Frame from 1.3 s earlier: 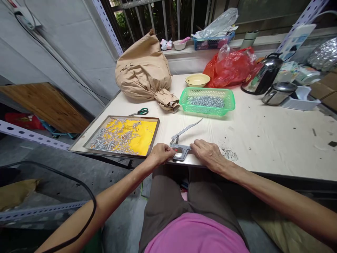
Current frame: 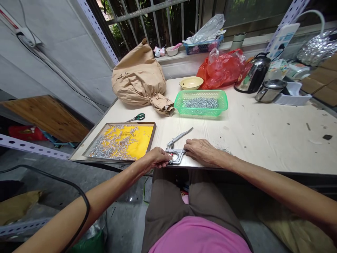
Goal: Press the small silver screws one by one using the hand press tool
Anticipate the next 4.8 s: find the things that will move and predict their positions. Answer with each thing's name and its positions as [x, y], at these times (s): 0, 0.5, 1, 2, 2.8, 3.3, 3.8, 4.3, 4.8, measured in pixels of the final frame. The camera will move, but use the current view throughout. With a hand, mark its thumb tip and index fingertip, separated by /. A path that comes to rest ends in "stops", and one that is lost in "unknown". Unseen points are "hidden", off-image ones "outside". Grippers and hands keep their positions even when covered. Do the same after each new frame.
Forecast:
small silver screw: hidden hidden hidden hidden hidden hidden hidden [163, 149] [169, 154]
left hand: [176, 159]/[170, 161] [176, 158]/[169, 162] [182, 160]/[180, 149] [182, 150]/[182, 147] [193, 160]/[193, 152] [191, 162]/[190, 155] [135, 144]/[137, 146] [163, 149]/[163, 150] [173, 153]/[169, 157]
right hand: [186, 154]/[187, 151] [186, 155]/[185, 138] [187, 155]/[189, 146] [187, 147]/[188, 148] [179, 137]/[178, 138] [148, 145]/[146, 146] [182, 114]/[182, 106] [185, 149]/[186, 150] [188, 148]/[188, 150]

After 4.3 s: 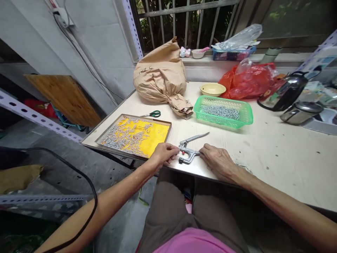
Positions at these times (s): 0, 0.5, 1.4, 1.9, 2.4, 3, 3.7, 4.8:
silver hand press pliers: [192, 150] [193, 151] [192, 153] [196, 152] [201, 151] [194, 151] [195, 156] [195, 156]
small silver screw: [179, 150] [185, 157] [186, 161] hidden hidden hidden hidden hidden
left hand: [180, 150]/[178, 152] [189, 157]/[183, 160] [194, 163]/[183, 167] [198, 161]/[195, 151] [203, 156]/[200, 150] [210, 166]/[212, 156] [191, 177]/[193, 174] [185, 156]/[182, 159]
right hand: [202, 155]/[202, 157] [205, 155]/[204, 157] [201, 160]/[200, 143] [202, 159]/[204, 148] [207, 156]/[207, 151] [208, 148]/[207, 145] [182, 163]/[183, 165] [205, 161]/[204, 161]

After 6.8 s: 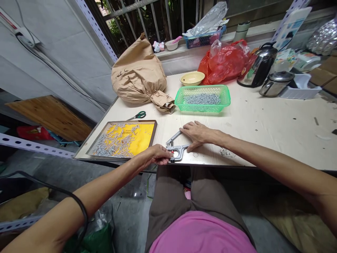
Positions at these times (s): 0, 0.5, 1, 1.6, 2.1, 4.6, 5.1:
silver hand press pliers: [180, 146] [180, 147] [180, 146] [186, 144] [186, 144] hidden [173, 157]
left hand: [178, 157]/[172, 159] [178, 157]/[171, 159] [175, 151]/[171, 156] [188, 148]/[184, 143] [187, 150]/[185, 143] unknown
right hand: [188, 152]/[181, 131] [187, 152]/[185, 134] [187, 151]/[188, 139] [189, 149]/[191, 142] [189, 150]/[190, 141] [68, 217]/[14, 230] unknown

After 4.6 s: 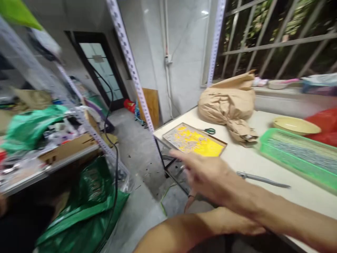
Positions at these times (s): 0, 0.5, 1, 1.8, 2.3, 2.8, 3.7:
silver hand press pliers: hidden [251, 185] [251, 185] [250, 180] [253, 180] [260, 181] [274, 180]
small silver screw: hidden hidden hidden hidden [219, 156] [243, 174] [250, 173]

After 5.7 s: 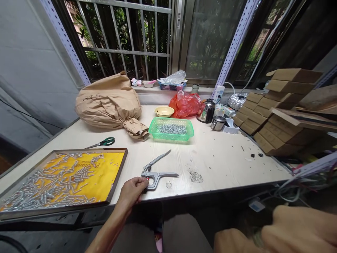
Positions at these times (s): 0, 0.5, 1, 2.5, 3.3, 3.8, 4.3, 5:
silver hand press pliers: [157, 174] [157, 174] [157, 174] [159, 179] [162, 180] stops
small silver screw: [147, 180] [149, 181] [150, 182] [149, 190] [153, 190] stops
left hand: [151, 180]/[148, 184] [152, 180]/[148, 184] [152, 182]/[149, 188] [151, 192]/[147, 197] [155, 191]/[149, 195] [158, 190]/[151, 195] [157, 190]/[153, 193] [160, 190]/[152, 194]

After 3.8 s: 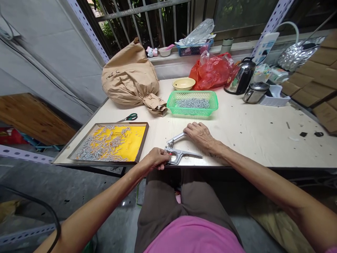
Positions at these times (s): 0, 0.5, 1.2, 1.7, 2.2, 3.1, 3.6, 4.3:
silver hand press pliers: [178, 151] [180, 152] [179, 151] [180, 151] [181, 151] [181, 151] [181, 150] [185, 147]
left hand: [174, 158]/[167, 161] [173, 158]/[170, 160] [175, 158]/[169, 160] [175, 158]/[170, 160] [175, 158]/[170, 161] [176, 158]/[171, 161] [176, 153]/[174, 147] [183, 150]/[182, 147]
right hand: [184, 133]/[186, 133] [189, 134]/[189, 133] [188, 135]/[188, 133] [189, 135]/[189, 131] [190, 135]/[189, 132] [186, 157]/[187, 138] [186, 155]/[187, 145] [188, 150]/[191, 148]

